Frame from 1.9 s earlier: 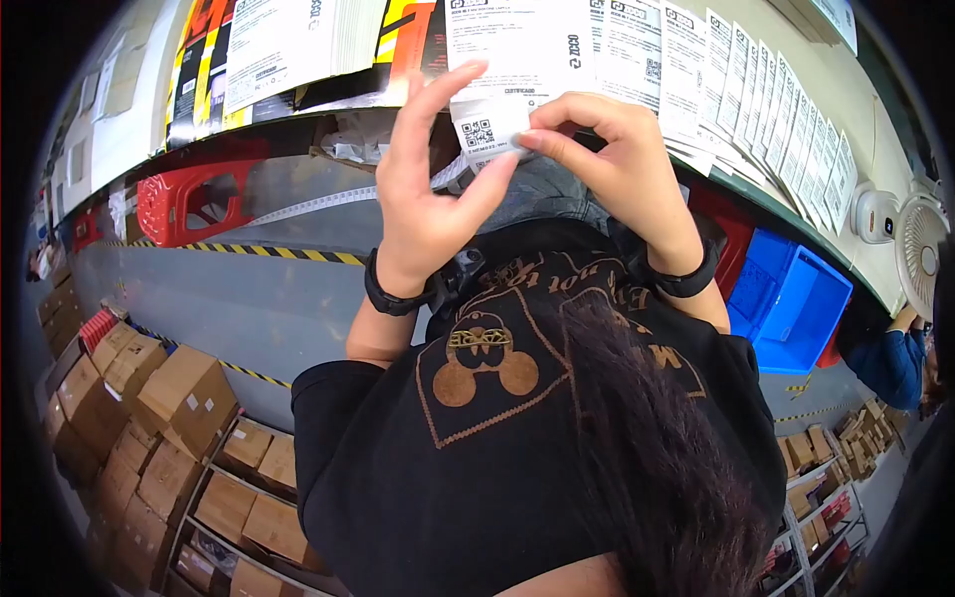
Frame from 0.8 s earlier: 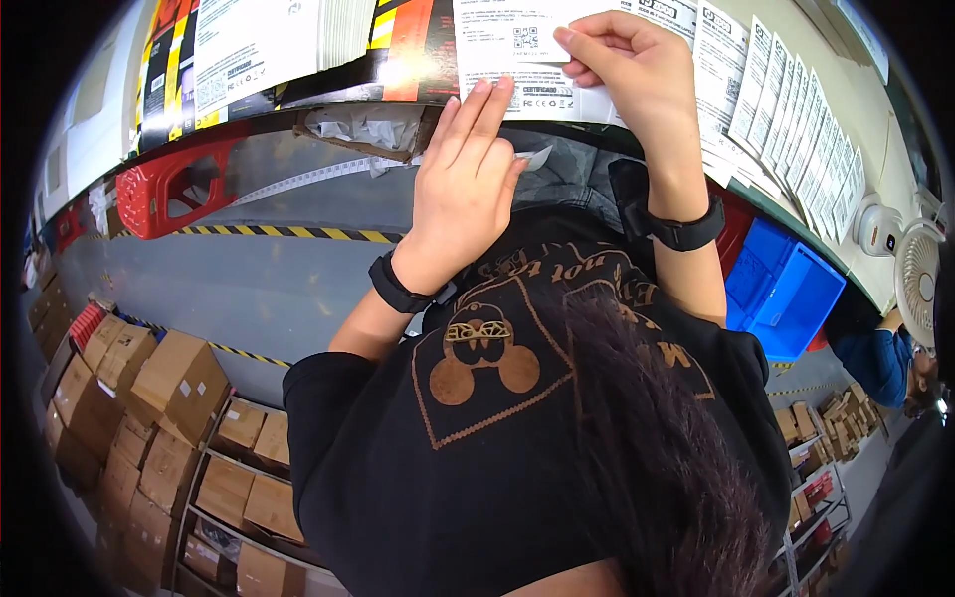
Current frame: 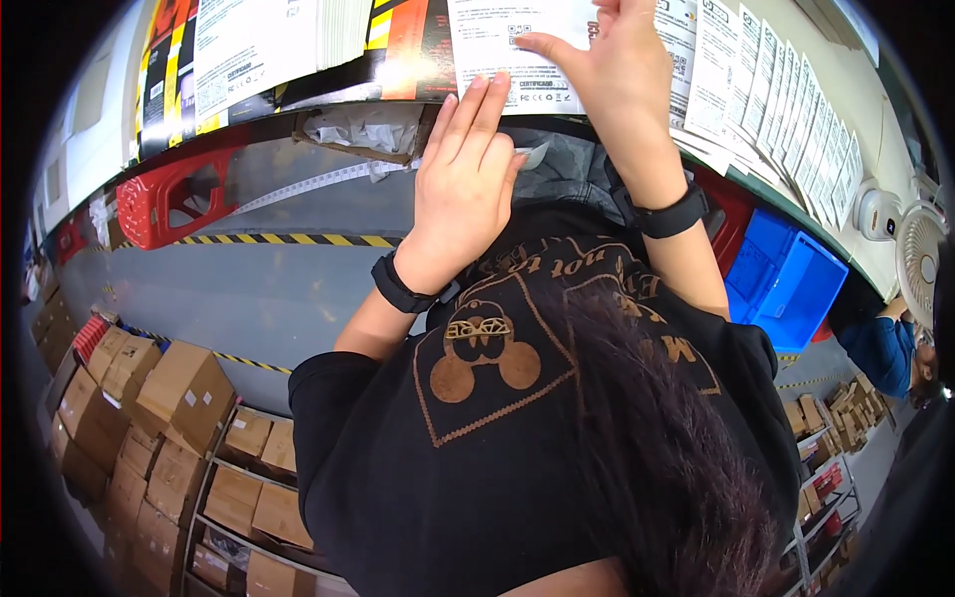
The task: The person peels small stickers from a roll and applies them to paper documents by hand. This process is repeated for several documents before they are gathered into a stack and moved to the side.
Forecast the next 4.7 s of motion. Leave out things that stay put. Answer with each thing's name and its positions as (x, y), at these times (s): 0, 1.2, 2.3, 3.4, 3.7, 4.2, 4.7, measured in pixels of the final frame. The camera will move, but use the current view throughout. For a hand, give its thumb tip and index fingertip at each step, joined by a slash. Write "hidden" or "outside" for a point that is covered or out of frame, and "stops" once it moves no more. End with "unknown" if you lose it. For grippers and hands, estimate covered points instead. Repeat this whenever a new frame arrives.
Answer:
strip of QR code stickers: (528, 155) (489, 106) (714, 121) (693, 107) (715, 130) (719, 169) (751, 164)
stack of white printed documents: (724, 82) (710, 84) (755, 91) (767, 81) (815, 84) (787, 82) (772, 86)
left hand: (515, 153)/(497, 157) (432, 64)/(455, 77) (753, 65)/(755, 75) (745, 69)/(732, 74) (758, 97)/(745, 91) (743, 151)/(746, 142) (772, 148)/(772, 140)
right hand: (546, 30)/(590, 8) (851, 193)/(862, 185) (759, 144)/(800, 123) (812, 144)/(811, 108) (819, 158)/(850, 112) (785, 154)/(843, 83) (773, 127)/(819, 98)

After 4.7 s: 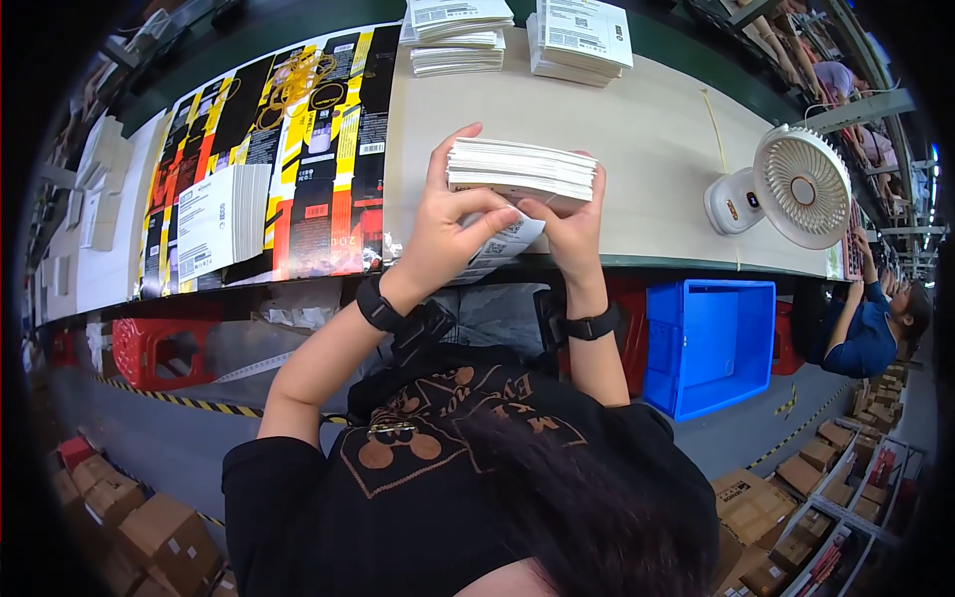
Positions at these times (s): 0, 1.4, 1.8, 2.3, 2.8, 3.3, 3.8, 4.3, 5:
strip of QR code stickers: (500, 245) (300, 270) (236, 281) (231, 265) (309, 258) (448, 242) (437, 234) (477, 218) (494, 221)
stack of white printed documents: (522, 172) (667, 97) (678, 103) (665, 97) stops
stack of white printed documents: (221, 218) (221, 218) (221, 218) (241, 208) (321, 198) (414, 187) (440, 192) stops
white printed document: hidden hidden hidden hidden hidden (480, 170) (544, 158) stops
left hand: (511, 221)/(511, 215) (257, 256)/(254, 262) (191, 268)/(191, 272) (207, 236)/(216, 229) (283, 220)/(294, 222) (437, 219)/(434, 218) (432, 213)/(442, 216) (487, 224)/(486, 197) (491, 223)/(477, 219)
right hand: (517, 205)/(566, 150) (679, 83)/(677, 92) (687, 84)/(724, 83) (616, 110)/(635, 80) (515, 194)/(526, 152) (551, 187)/(567, 157) (577, 175)/(588, 147) (489, 230)/(490, 221) (569, 178)/(590, 143)

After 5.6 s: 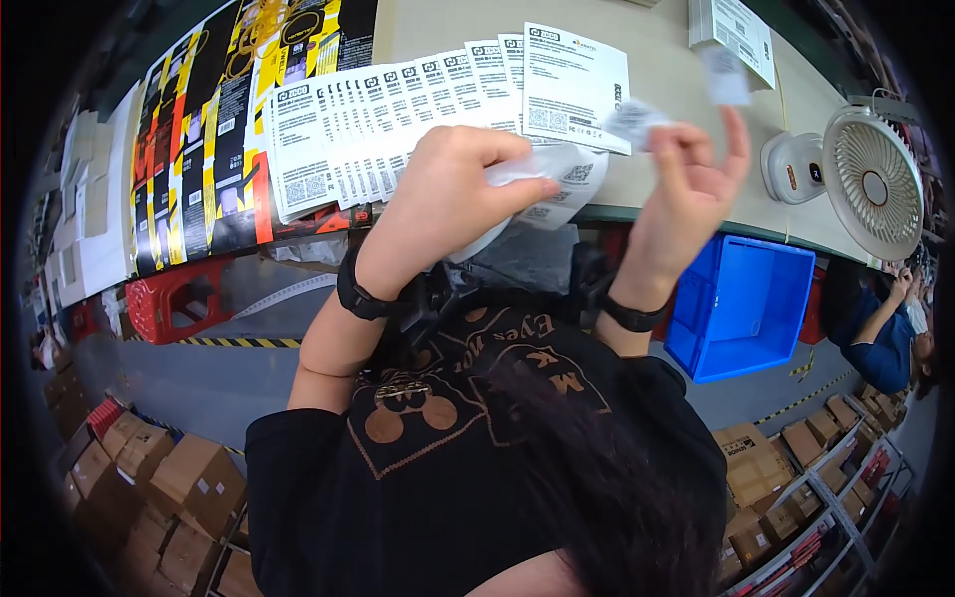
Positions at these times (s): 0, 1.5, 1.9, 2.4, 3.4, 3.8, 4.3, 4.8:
strip of QR code stickers: (555, 182) hidden hidden (574, 248) (548, 241) (538, 238) stops
white printed document: (576, 87) (576, 87) (576, 87) (601, 134) (658, 140) (680, 144) stops
small QR code sticker: (725, 75) (660, 84) hidden hidden hidden (590, 131) (579, 137) (570, 135)
small QR code sticker: (634, 122) (606, 136) (601, 138) (599, 131) (658, 138) hidden hidden hidden
left hand: (541, 203)/(522, 187) (550, 236)/(553, 225) stops
right hand: (655, 131)/(721, 102) (625, 135)/(654, 102) (616, 137)/(654, 101) (645, 121)/(727, 124) (661, 159)/(676, 127) (612, 131)/(617, 131) (599, 141)/(607, 142) (579, 133)/(616, 146)

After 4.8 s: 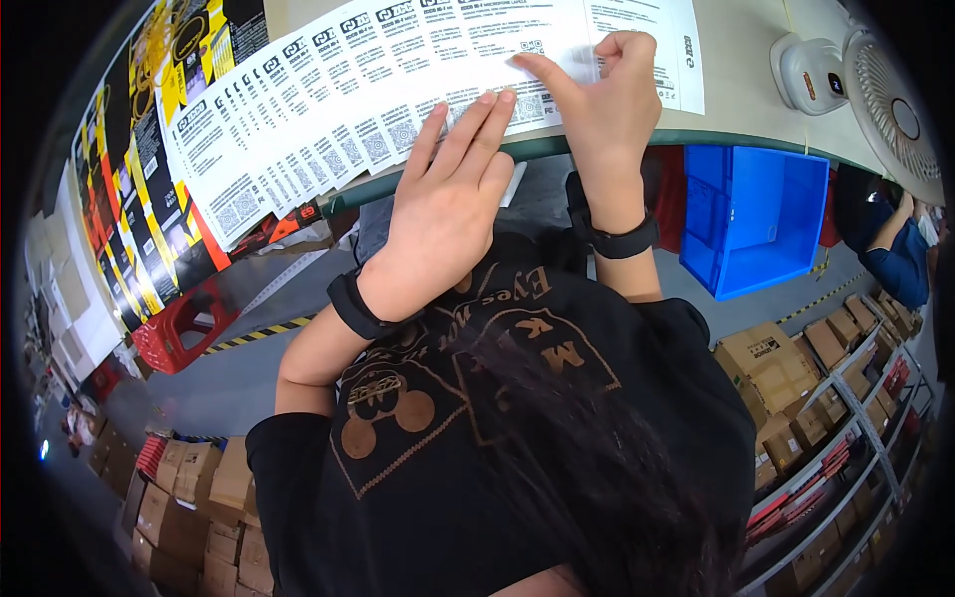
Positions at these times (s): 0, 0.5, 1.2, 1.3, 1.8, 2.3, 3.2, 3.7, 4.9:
strip of QR code stickers: (513, 184) (498, 180) (487, 176) (472, 169) (475, 167) (465, 170) (494, 157) hidden hidden
white printed document: (522, 60) (508, 53) (598, 32) stops
white printed document: hidden hidden (492, 54) (492, 54) (492, 54) (492, 54) (492, 54) (492, 54) (531, 44)
small QR code sticker: (533, 51) (516, 36) hidden hidden hidden hidden hidden hidden hidden
small QR code sticker: hidden hidden hidden hidden hidden (475, 145) outside outside (511, 7)
small QR code sticker: hidden hidden hidden hidden hidden hidden (562, 89) (512, 47) hidden
left hand: (477, 184)/(488, 167) (465, 184)/(469, 173) (464, 183)/(475, 163) (452, 193)/(469, 159) (449, 167)/(463, 106) (465, 158)/(449, 130) (492, 175)/(470, 152) (476, 173)/(464, 164) (445, 187)/(428, 183)
right hand: (543, 47)/(594, 56) (536, 27)/(584, 32) (591, 87)/(611, 28) (531, 153)/(510, 99) (486, 188)/(479, 167) (527, 133)/(519, 118) (585, 96)/(643, 14) (539, 47)/outside (530, 99)/(519, 38)

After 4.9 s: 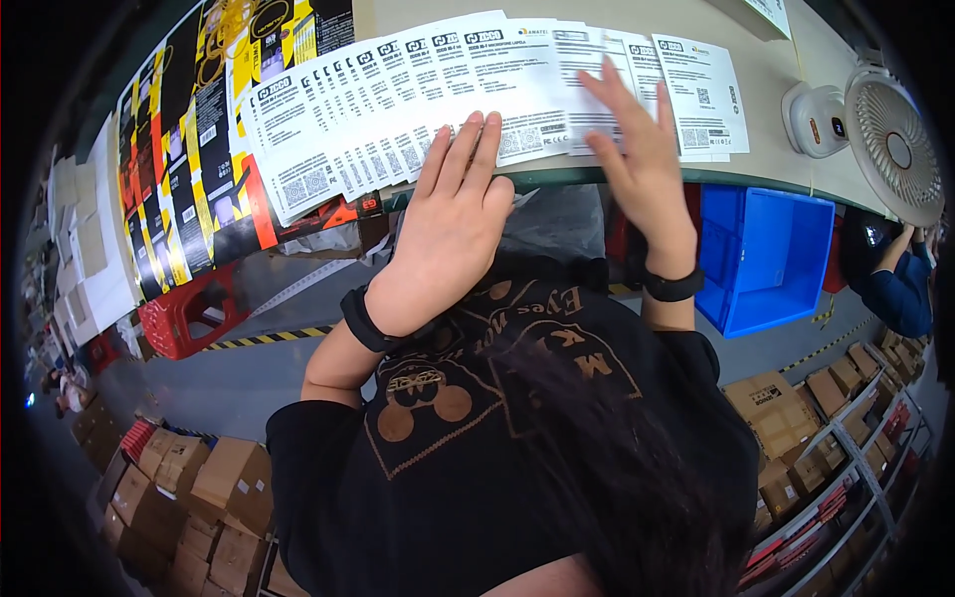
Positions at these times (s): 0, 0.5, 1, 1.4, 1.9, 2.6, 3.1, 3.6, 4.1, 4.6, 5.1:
strip of QR code stickers: hidden hidden hidden (504, 205) (489, 181) (499, 169) (486, 163) (519, 208) (518, 211) (510, 216) (511, 216)
white printed document: (519, 90) (519, 90) (519, 90) (527, 88) (560, 44) stops
white printed document: hidden hidden hidden hidden (496, 82) (496, 82) (496, 82) (496, 82) (496, 82) (528, 61) (542, 42)
small QR code sticker: (575, 52) (547, 84) (542, 89) (537, 85) hidden hidden hidden hidden hidden hidden hidden
small QR code sticker: hidden hidden hidden hidden hidden (552, 101) (547, 55) (538, 7) outside (492, 36) (499, 88)
small QR code sticker: hidden hidden hidden hidden hidden hidden (516, 150) (521, 90) (509, 92) hidden hidden
right hand: (582, 134)/(578, 80) (569, 80)/(573, 77) (548, 90)/(570, 88) (538, 96)/(546, 53) (543, 158)/(535, 121) (556, 129)/(567, 90) (544, 136)/(573, 67) (535, 76)/(557, 23) (520, 83)/(538, 22) (507, 133)/(489, 72) (514, 79)/(522, 73)

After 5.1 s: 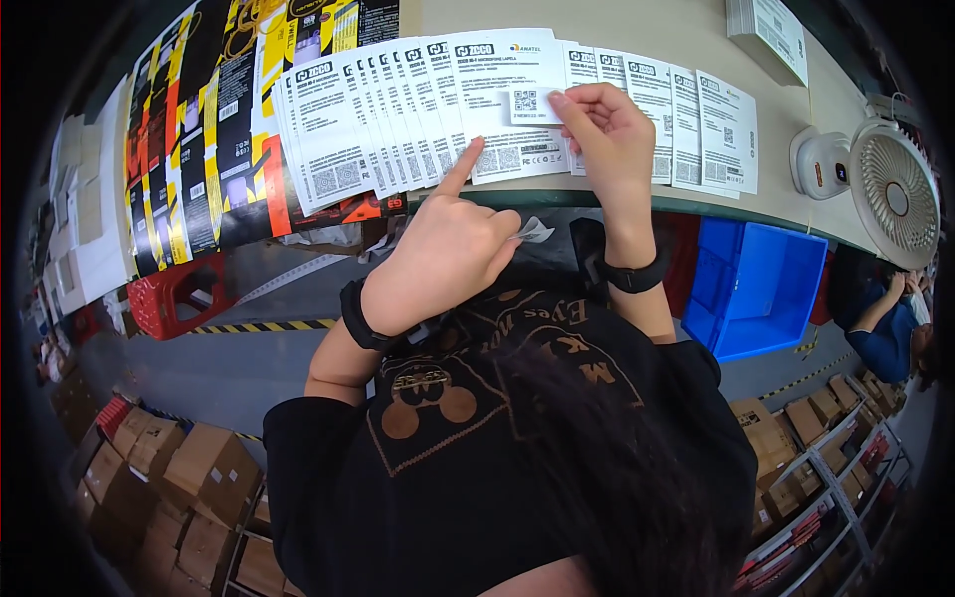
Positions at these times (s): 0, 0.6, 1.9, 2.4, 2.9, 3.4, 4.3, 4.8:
strip of QR code stickers: (531, 231) (527, 231) (503, 185) (489, 183) (489, 185) (467, 181) (501, 223) (501, 223)
small QR code sticker: hidden hidden (515, 171) (541, 81) (553, 94) (529, 66) (557, 46) (549, 43)
small QR code sticker: hidden hidden hidden (530, 172) (496, 179) (502, 147) (512, 101) (506, 101)
left hand: (508, 239)/(493, 243) (505, 237)/(489, 245) (512, 183)/(502, 153) (514, 178)/(493, 173) (507, 176)/(497, 170) (498, 164)/(493, 164) (503, 223)/(479, 226) (503, 224)/(479, 226)
right hand: (550, 99)/(557, 93) (525, 104)/(552, 102) (531, 183)/(530, 169) (552, 168)/(573, 96) (544, 164)/(580, 91) (516, 171)/(559, 82) (534, 93)/(578, 54) (525, 100)/(568, 54)

